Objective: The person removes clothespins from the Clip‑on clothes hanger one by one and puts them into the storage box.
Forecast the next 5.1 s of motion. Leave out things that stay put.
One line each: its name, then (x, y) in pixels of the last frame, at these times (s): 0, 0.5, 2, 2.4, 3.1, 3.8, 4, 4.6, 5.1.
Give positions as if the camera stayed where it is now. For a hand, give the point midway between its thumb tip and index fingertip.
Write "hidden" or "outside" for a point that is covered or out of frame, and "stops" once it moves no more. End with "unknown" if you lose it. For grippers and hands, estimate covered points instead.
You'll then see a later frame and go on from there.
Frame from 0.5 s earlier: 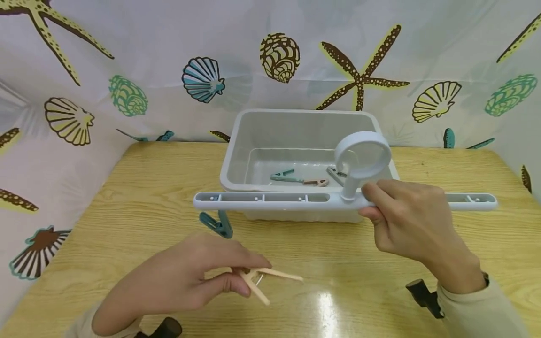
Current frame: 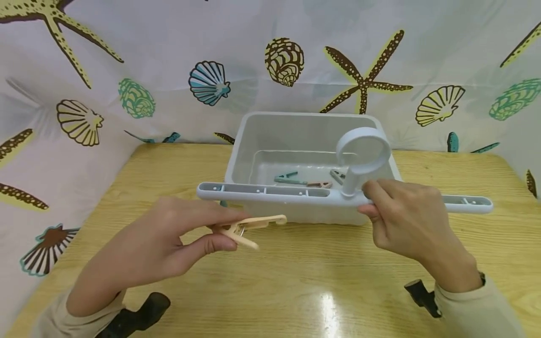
pale blue clip-on clothes hanger: (347, 196) (346, 196) (348, 189) (352, 190) (356, 189) (360, 188) (362, 187) (364, 188) (362, 192)
peach clothespin: (243, 230) (251, 198) (261, 165) (255, 158) (264, 150) hidden hidden hidden hidden
teal clothespin: (223, 204) (225, 220) (233, 210) (235, 211) (237, 201) (242, 200) (243, 199) (240, 202) (229, 215)
left hand: (233, 227) (240, 199) (249, 173) (249, 166) (257, 153) (250, 158) (248, 161) (218, 190) (229, 216)
right hand: (344, 199) (343, 199) (344, 188) (350, 194) (356, 194) (358, 192) (360, 192) (360, 189) (357, 195)

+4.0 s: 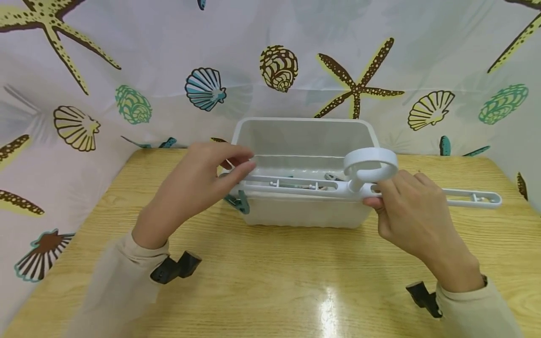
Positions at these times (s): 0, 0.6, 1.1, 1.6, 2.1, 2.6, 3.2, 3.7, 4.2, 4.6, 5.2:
pale blue clip-on clothes hanger: (354, 190) (356, 191) (354, 194) (350, 200) (353, 207) (356, 203) (364, 199) (360, 199) (357, 211) (355, 213) (371, 202)
teal clothespin: (238, 202) (234, 205) (224, 218) (211, 230) (207, 218) (213, 238) (201, 227) (198, 227) (187, 230) (204, 245) (217, 227)
left hand: (242, 164) (213, 193) (224, 219) (206, 224) (208, 216) (212, 242) (197, 223) (193, 226) (179, 213) (203, 230) (214, 230)
right hand: (352, 194) (353, 191) (349, 197) (345, 202) (345, 210) (344, 207) (358, 209) (355, 209) (349, 220) (340, 219) (358, 213)

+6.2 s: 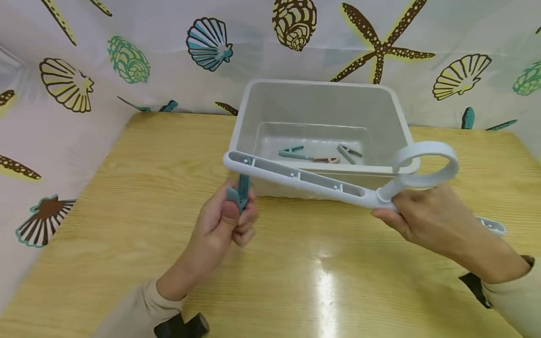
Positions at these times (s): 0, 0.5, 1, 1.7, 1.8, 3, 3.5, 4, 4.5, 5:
pale blue clip-on clothes hanger: (381, 199) (389, 209) (379, 198) (374, 195) (373, 195) (381, 178) (393, 171) (389, 176) (388, 179) (378, 189)
teal clothespin: (240, 195) (242, 211) (237, 209) (225, 208) (225, 208) (228, 198) (226, 182) (221, 168) (223, 148) (239, 137)
left hand: (236, 199) (236, 203) (230, 207) (219, 208) (219, 208) (225, 198) (225, 181) (220, 171) (220, 155) (234, 144)
right hand: (363, 212) (364, 213) (359, 202) (357, 198) (356, 198) (368, 178) (374, 177) (370, 179) (369, 184) (361, 190)

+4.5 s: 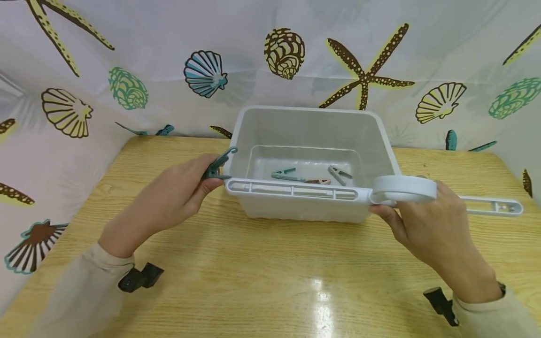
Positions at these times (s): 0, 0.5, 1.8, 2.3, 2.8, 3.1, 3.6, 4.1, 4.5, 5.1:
pale blue clip-on clothes hanger: (375, 196) (367, 206) (363, 219) (358, 223) (352, 224) (351, 223) (351, 222) (348, 219) (346, 218) (340, 214)
teal clothespin: (216, 168) (233, 157) (296, 181) stops
left hand: (214, 175) (227, 164) (266, 177) (266, 218) (265, 219) (264, 219) (261, 216) (257, 212) (256, 212) (252, 210)
right hand: (358, 201) (350, 208) (348, 221) (340, 220) (336, 222) (334, 220) (332, 218) (330, 217) (333, 215) (343, 211)

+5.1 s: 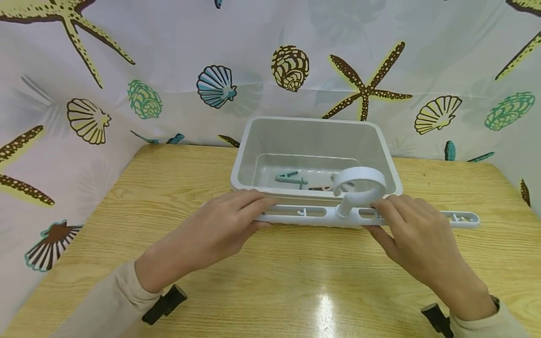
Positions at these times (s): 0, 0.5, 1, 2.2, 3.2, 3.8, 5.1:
pale blue clip-on clothes hanger: (342, 215) (335, 212) (326, 214) (323, 232) (318, 249) (316, 257) (313, 271)
left hand: (260, 211) (254, 202) (245, 209) (244, 228) (244, 242) (244, 249) (243, 264)
right hand: (345, 212) (350, 208) (348, 213) (342, 230) (337, 247) (335, 254) (331, 269)

